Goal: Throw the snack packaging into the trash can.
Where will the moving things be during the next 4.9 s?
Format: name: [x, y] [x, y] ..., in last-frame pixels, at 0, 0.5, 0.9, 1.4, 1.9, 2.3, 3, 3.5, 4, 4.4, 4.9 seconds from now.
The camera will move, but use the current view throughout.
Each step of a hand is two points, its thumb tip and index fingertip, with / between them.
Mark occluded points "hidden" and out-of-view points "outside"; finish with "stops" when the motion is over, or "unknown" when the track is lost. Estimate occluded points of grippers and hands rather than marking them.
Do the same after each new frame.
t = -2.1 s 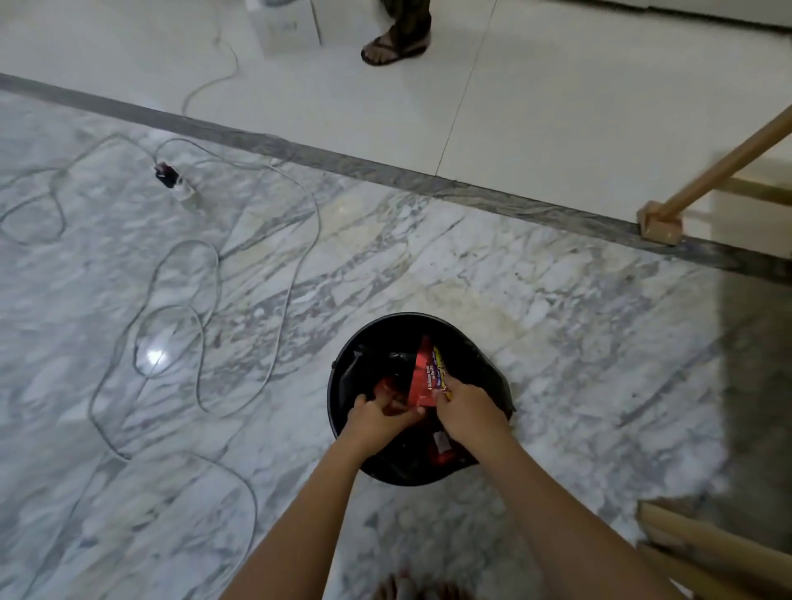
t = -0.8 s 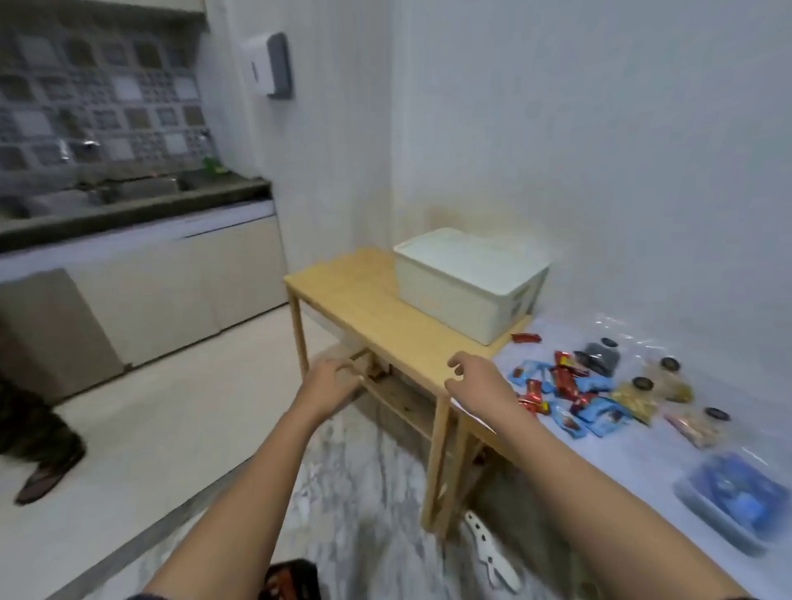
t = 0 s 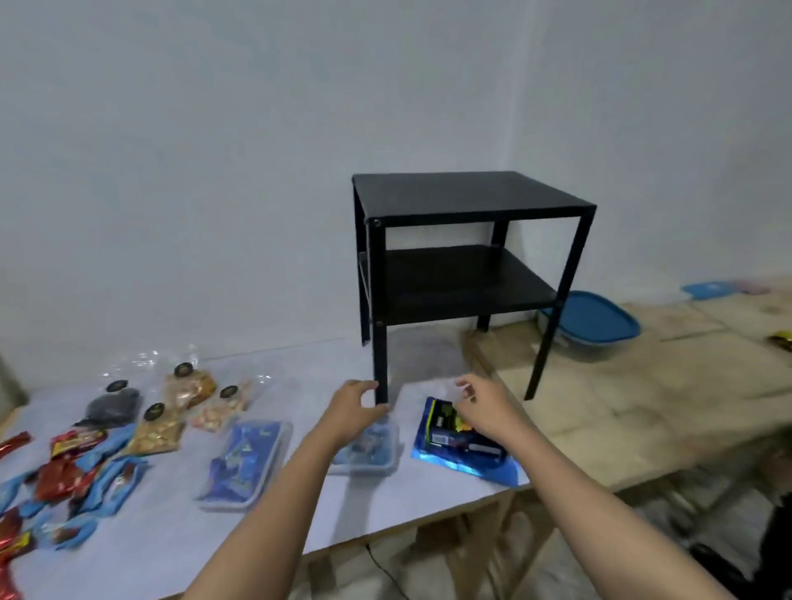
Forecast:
blue Kalpa snack bag: [464, 453] [464, 453] [468, 433] [471, 435] [467, 416] [408, 437] hidden hidden outside outside outside
black Nextar snack box: [463, 429] [467, 422] [502, 412] [499, 411] [503, 393] [464, 410] outside hidden outside outside outside
left hand: [386, 408]/[376, 385] [441, 453]/[428, 427] [457, 439]/[426, 424] [469, 449]/[455, 426] [455, 427]/[454, 398] [405, 441]/[397, 401] outside unknown
right hand: [457, 403]/[454, 388] [487, 442]/[479, 405] [509, 436]/[519, 408] [505, 434]/[515, 409] [509, 418]/[517, 386] [472, 439]/[479, 387] outside unknown

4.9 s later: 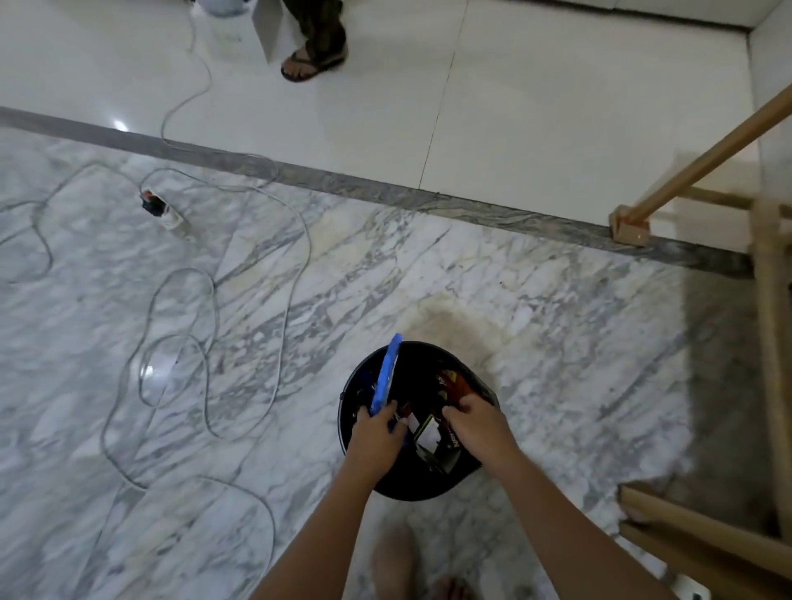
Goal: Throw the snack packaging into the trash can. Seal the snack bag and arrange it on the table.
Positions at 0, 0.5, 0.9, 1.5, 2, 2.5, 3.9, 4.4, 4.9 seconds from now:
blue Kalpa snack bag: [385, 390] [431, 543] hidden hidden hidden hidden hidden hidden hidden
black Nextar snack box: [436, 443] outside hidden hidden hidden hidden hidden hidden hidden
left hand: [404, 416]/[394, 398] [640, 285]/[586, 242] unknown
right hand: [443, 407]/[456, 424] outside unknown

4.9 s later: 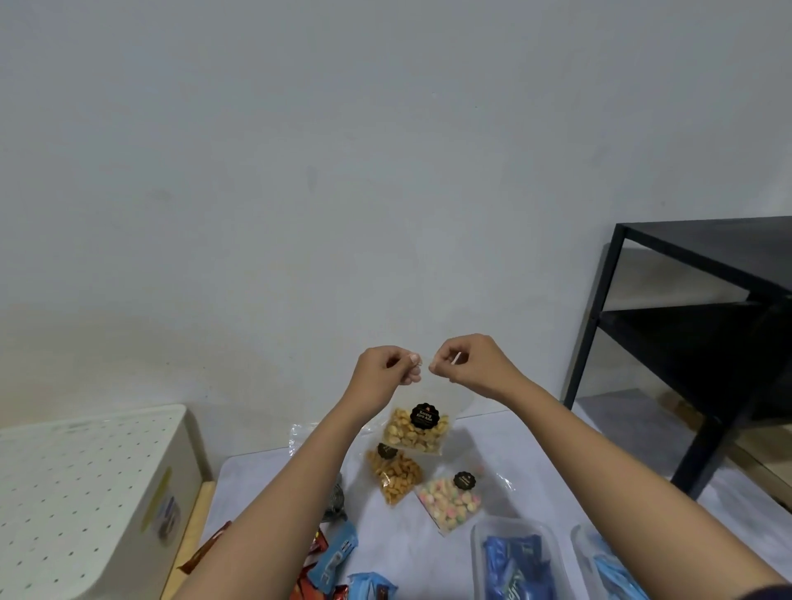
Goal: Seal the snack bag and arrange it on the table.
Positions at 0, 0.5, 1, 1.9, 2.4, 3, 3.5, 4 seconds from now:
clear bag of pale round snacks: [418, 417] [438, 434] [405, 448] [415, 425] [404, 469] [422, 522] stops
left hand: [413, 356]/[422, 364] [423, 366]/[432, 378] [407, 392]/[409, 394] [399, 391]/[399, 394] [407, 416]/[407, 419] [411, 481]/[406, 495] [399, 491]/[400, 494] [406, 488]/[409, 491]
right hand: [430, 365]/[435, 372] [439, 374]/[445, 380] [425, 394]/[420, 391] [444, 391]/[445, 392] [427, 431]/[425, 434] [415, 499]/[425, 499] [407, 495]/[407, 492] [423, 492]/[428, 504]

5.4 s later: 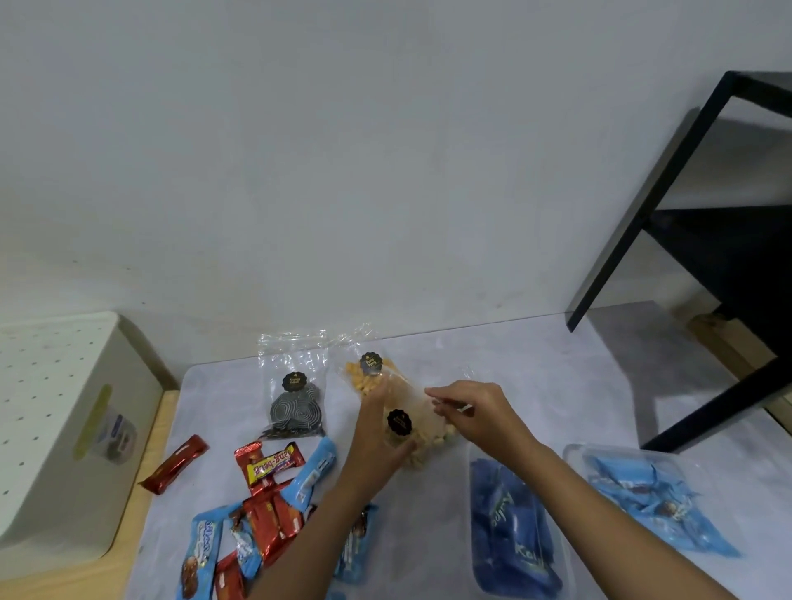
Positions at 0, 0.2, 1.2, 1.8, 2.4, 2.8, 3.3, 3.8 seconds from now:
clear bag of pale round snacks: [407, 422] [412, 397] [481, 322] stops
clear bag of pastel marshmallows: [439, 429] [439, 429] [439, 429] [444, 424] [411, 444] [399, 455] stops
left hand: [428, 431]/[395, 375] [430, 405]/[388, 350] [470, 338]/[452, 291] [466, 367]/[461, 361] [378, 410]/[380, 409] [367, 418]/[372, 420] [371, 420]/[376, 423] [376, 419]/[384, 426]
right hand: [436, 405]/[426, 390] [444, 373]/[437, 361] [513, 289]/[513, 279] [493, 413]/[501, 410] [437, 412]/[443, 411] [418, 423]/[420, 430] [408, 419]/[404, 425] [394, 420]/[400, 426]

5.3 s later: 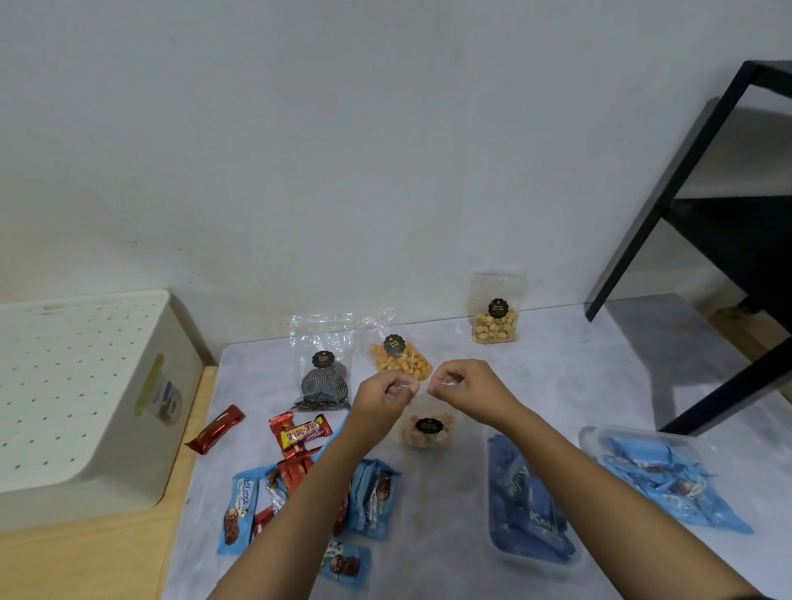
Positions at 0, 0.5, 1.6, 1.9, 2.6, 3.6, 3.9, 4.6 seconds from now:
clear bag of pastel marshmallows: [427, 424] [424, 421] [429, 425] [432, 425] [438, 428] [443, 432] [436, 427] [431, 423]
left hand: [413, 385]/[417, 389] [396, 386]/[398, 381] [404, 381]/[407, 387] [405, 383]/[409, 387] [416, 384]/[420, 387] [423, 390]/[429, 394] [417, 382]/[421, 389] [406, 371]/[410, 372]
right hand: [430, 388]/[430, 394] [455, 387]/[456, 385] [440, 384]/[442, 391] [448, 378]/[445, 386] [444, 384]/[440, 393] [435, 387]/[436, 395] [463, 390]/[447, 391] [472, 386]/[456, 388]

